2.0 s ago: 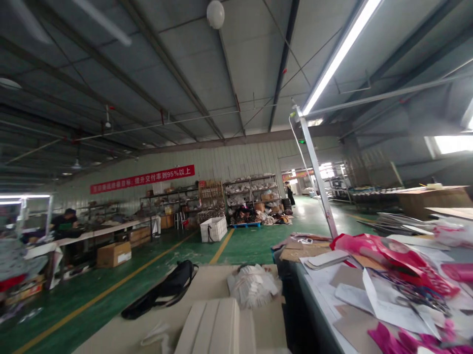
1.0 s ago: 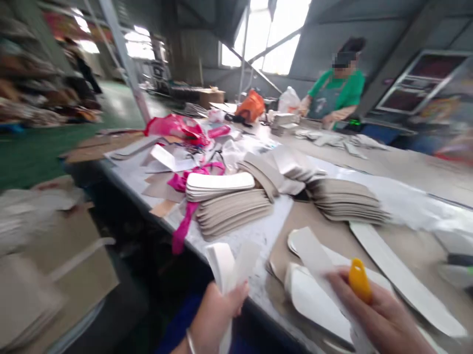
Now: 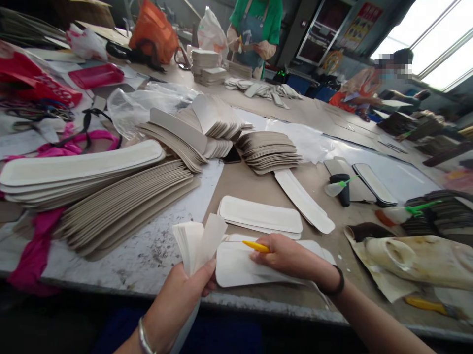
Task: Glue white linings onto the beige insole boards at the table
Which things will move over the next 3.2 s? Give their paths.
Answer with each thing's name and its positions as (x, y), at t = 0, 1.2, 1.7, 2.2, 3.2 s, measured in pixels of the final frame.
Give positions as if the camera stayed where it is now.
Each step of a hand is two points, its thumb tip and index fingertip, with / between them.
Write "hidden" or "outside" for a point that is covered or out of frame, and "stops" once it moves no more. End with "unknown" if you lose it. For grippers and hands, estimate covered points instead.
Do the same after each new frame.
yellow-handled glue brush: (265, 250) (309, 256) (308, 254) (339, 267) (351, 260)
bundle of white lining strips: (195, 258) hidden hidden (194, 260) (189, 228)
white lining strip: (259, 261) (253, 265) (254, 264) (260, 265) (264, 241)
rounded insole board: (266, 262) (266, 262) (266, 262) (261, 269) (264, 244)
right hand: (253, 256)/(262, 265) (309, 254)/(311, 259) (310, 254)/(313, 256) (326, 258)/(326, 267) (324, 240)/(330, 256)

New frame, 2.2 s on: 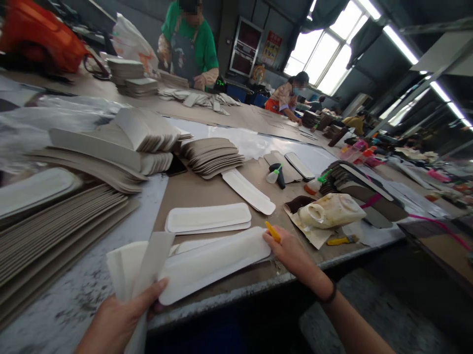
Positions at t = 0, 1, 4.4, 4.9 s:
yellow-handled glue brush: (276, 237) (276, 228) (266, 267) (246, 281)
bundle of white lining strips: (136, 287) (115, 254) hidden (127, 278)
white lining strip: (214, 263) (207, 239) (211, 219) (211, 219)
rounded insole board: (214, 265) (207, 241) (211, 221) (211, 221)
left hand: (171, 279)/(160, 297) (155, 247)/(146, 256) unknown
right hand: (267, 234)/(269, 241) (254, 220)/(266, 231) (270, 260)/(258, 254) (238, 276)/(231, 278)

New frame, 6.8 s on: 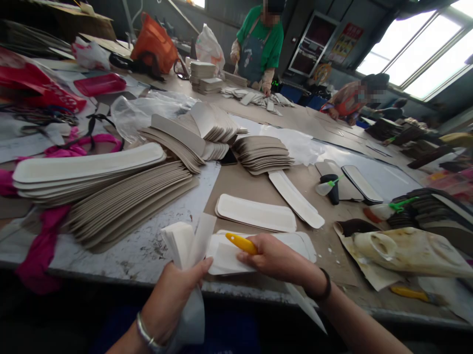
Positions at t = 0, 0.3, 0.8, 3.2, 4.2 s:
yellow-handled glue brush: (248, 247) (235, 244) (229, 244) (321, 255) (322, 281)
bundle of white lining strips: (186, 261) (188, 256) (191, 257) hidden (175, 253)
white lining strip: (270, 270) (256, 258) (256, 256) (246, 257) (244, 259)
rounded insole board: (259, 253) (259, 253) (259, 253) (248, 259) (245, 262)
left hand: (216, 256)/(202, 274) (214, 253)/(204, 271) (217, 251)/(212, 258) unknown
right hand: (241, 257)/(248, 266) (233, 253)/(240, 257) (229, 254)/(235, 253) (315, 248)/(313, 257) (307, 257)/(307, 265)

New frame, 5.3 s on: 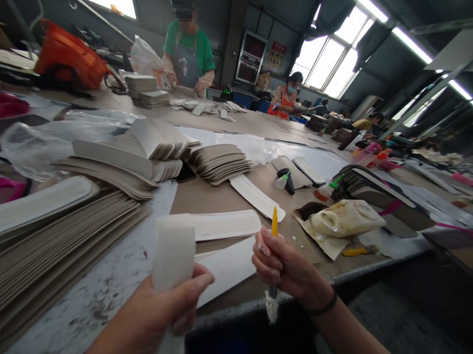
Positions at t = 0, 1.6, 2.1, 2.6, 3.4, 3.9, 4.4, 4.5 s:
yellow-handled glue brush: (273, 261) (336, 214) (346, 219) (368, 230) (227, 264) (271, 252) (271, 269) (256, 293)
bundle of white lining strips: (173, 270) hidden hidden (148, 292) (151, 294) (154, 291) (153, 290) (150, 289)
right hand: (263, 230)/(268, 255) (331, 214)/(332, 217) (341, 215)/(345, 224) (357, 219)/(367, 235) (221, 259)/(231, 256) (261, 248)/(265, 249) (267, 265)/(261, 262) (251, 284)/(244, 281)

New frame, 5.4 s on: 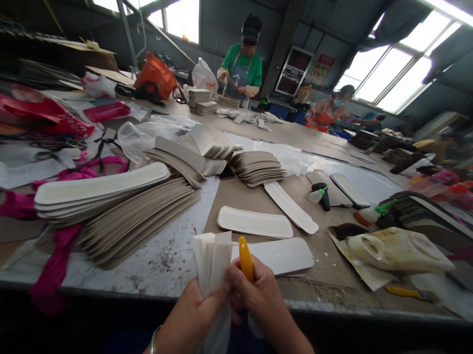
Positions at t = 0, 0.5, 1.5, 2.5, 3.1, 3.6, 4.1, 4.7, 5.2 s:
yellow-handled glue brush: (248, 275) (266, 272) (247, 250) (302, 247) (298, 246) (322, 255) (319, 262) (313, 268) (310, 271)
bundle of white lining strips: (212, 275) (216, 281) (204, 255) (208, 252) (207, 252) (207, 252) (190, 267) (176, 264) (170, 267)
white lining strip: (222, 267) (241, 269) (265, 268) (261, 261) (260, 261) (263, 258) (254, 264) (247, 263) (241, 267)
rounded insole board: (268, 258) (268, 258) (268, 258) (268, 258) (268, 258) (264, 260) (255, 267) (247, 265) (241, 269)
left hand: (239, 279)/(237, 304) (243, 284)/(236, 276) (229, 262)/(220, 270) (229, 263)/(215, 273) (227, 261)/(216, 269) (231, 260)/(217, 267) (214, 263)/(206, 279) (205, 263)/(195, 276) (204, 264)/(197, 259)
right hand: (227, 265)/(234, 274) (248, 258)/(248, 266) (247, 255)/(251, 261) (302, 250)/(306, 252) (301, 248)/(303, 249) (315, 249)/(308, 251) (310, 255)/(306, 261) (289, 258)/(301, 272) (286, 260)/(301, 282)

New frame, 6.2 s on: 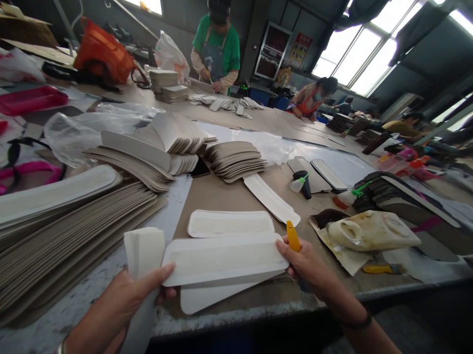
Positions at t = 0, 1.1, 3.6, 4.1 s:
yellow-handled glue brush: (298, 252) (231, 275) hidden hidden
bundle of white lining strips: (144, 265) (162, 293) hidden hidden
white lining strip: (225, 259) (223, 231) hidden hidden
rounded insole board: (225, 261) (223, 233) hidden hidden
left hand: (177, 264)/(170, 276) (190, 294)/(185, 320) unknown
right hand: (276, 240)/(282, 254) (217, 271)/(226, 271) unknown

